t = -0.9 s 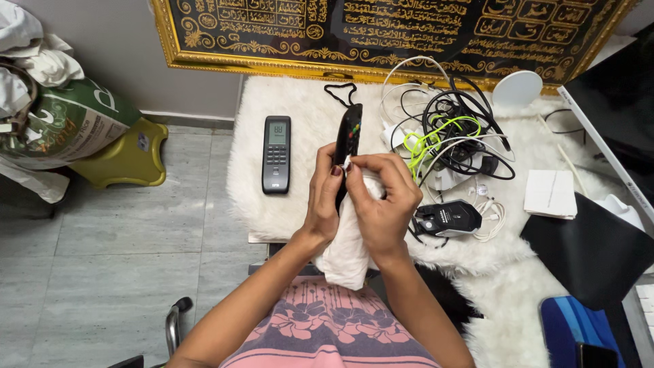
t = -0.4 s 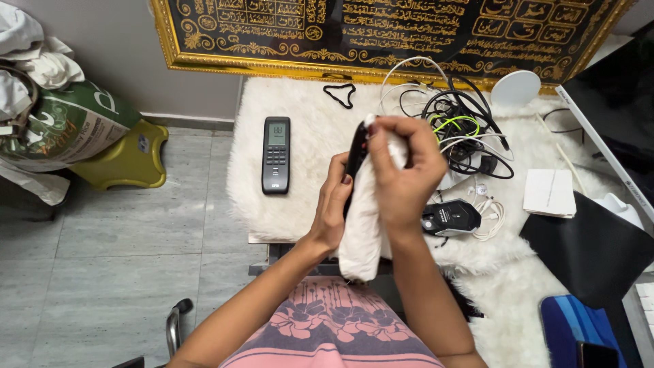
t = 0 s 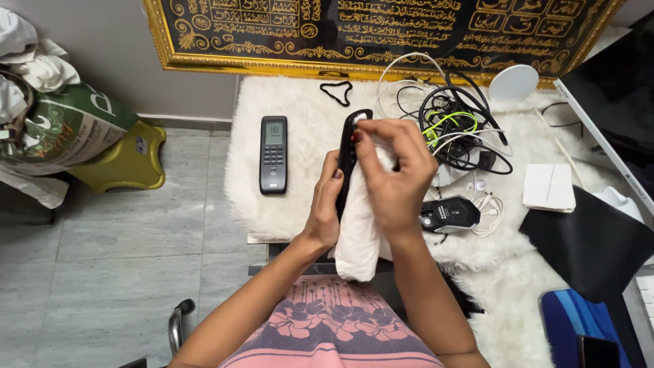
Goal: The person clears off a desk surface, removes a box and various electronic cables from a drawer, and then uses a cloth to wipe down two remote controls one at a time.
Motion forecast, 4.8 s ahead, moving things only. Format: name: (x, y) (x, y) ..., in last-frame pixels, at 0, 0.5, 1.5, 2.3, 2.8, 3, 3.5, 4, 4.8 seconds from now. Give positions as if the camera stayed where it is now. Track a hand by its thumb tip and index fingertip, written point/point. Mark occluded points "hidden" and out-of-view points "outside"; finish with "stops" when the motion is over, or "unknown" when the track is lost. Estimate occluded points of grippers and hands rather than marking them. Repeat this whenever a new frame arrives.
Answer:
black TV remote with colored buttons: (345, 169) (345, 165) (318, 145) (295, 141) (330, 154) (330, 161) (335, 176) (323, 174) (322, 183)
white cloth: (358, 217) (359, 217) (342, 253) (335, 260) (352, 243) (349, 242) (354, 236) (323, 257) (337, 241)
left hand: (339, 174)/(357, 158) (333, 167)/(352, 152) (293, 138)/(322, 135) (267, 142)/(299, 132) (303, 142)/(322, 132) (309, 145)/(329, 138) (317, 155)/(331, 143) (315, 154)/(335, 138) (310, 163)/(346, 151)
right hand: (362, 135)/(366, 127) (363, 137)/(362, 127) (346, 190)/(347, 182) (341, 203)/(343, 195) (353, 176)/(353, 169) (351, 177)/(352, 170) (352, 165)/(357, 157) (327, 208)/(326, 176) (344, 183)/(321, 156)

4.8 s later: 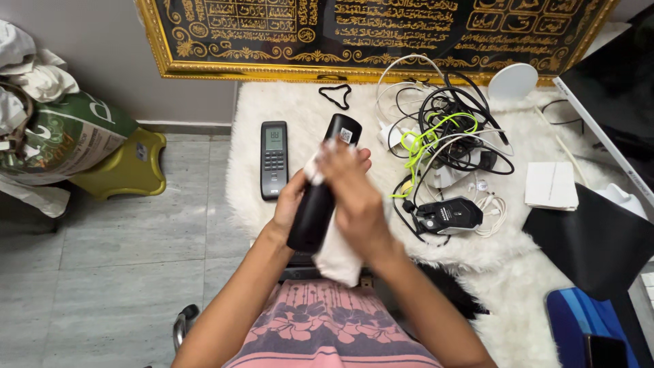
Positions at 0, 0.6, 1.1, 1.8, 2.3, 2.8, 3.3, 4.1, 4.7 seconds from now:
black TV remote with colored buttons: (321, 186) (317, 184) (327, 182) (333, 199) (299, 151) (283, 139) (287, 140) (291, 145) (276, 148)
white cloth: (337, 245) (345, 227) (353, 222) (351, 218) (315, 248) (300, 236) (304, 249) (303, 256) (304, 259)
left hand: (309, 167)/(344, 154) (302, 160)/(338, 152) (305, 161)/(336, 153) (330, 170)/(338, 150) (283, 135)/(297, 116) (256, 121)/(277, 101) (256, 123)/(275, 95) (259, 131)/(281, 105) (250, 130)/(264, 109)
right hand: (343, 186)/(320, 160) (356, 177)/(331, 138) (358, 166)/(337, 125) (342, 150)/(339, 113) (312, 196)/(297, 162) (314, 195)/(313, 170) (334, 183)/(329, 166) (336, 185)/(332, 176) (327, 203)/(327, 189)

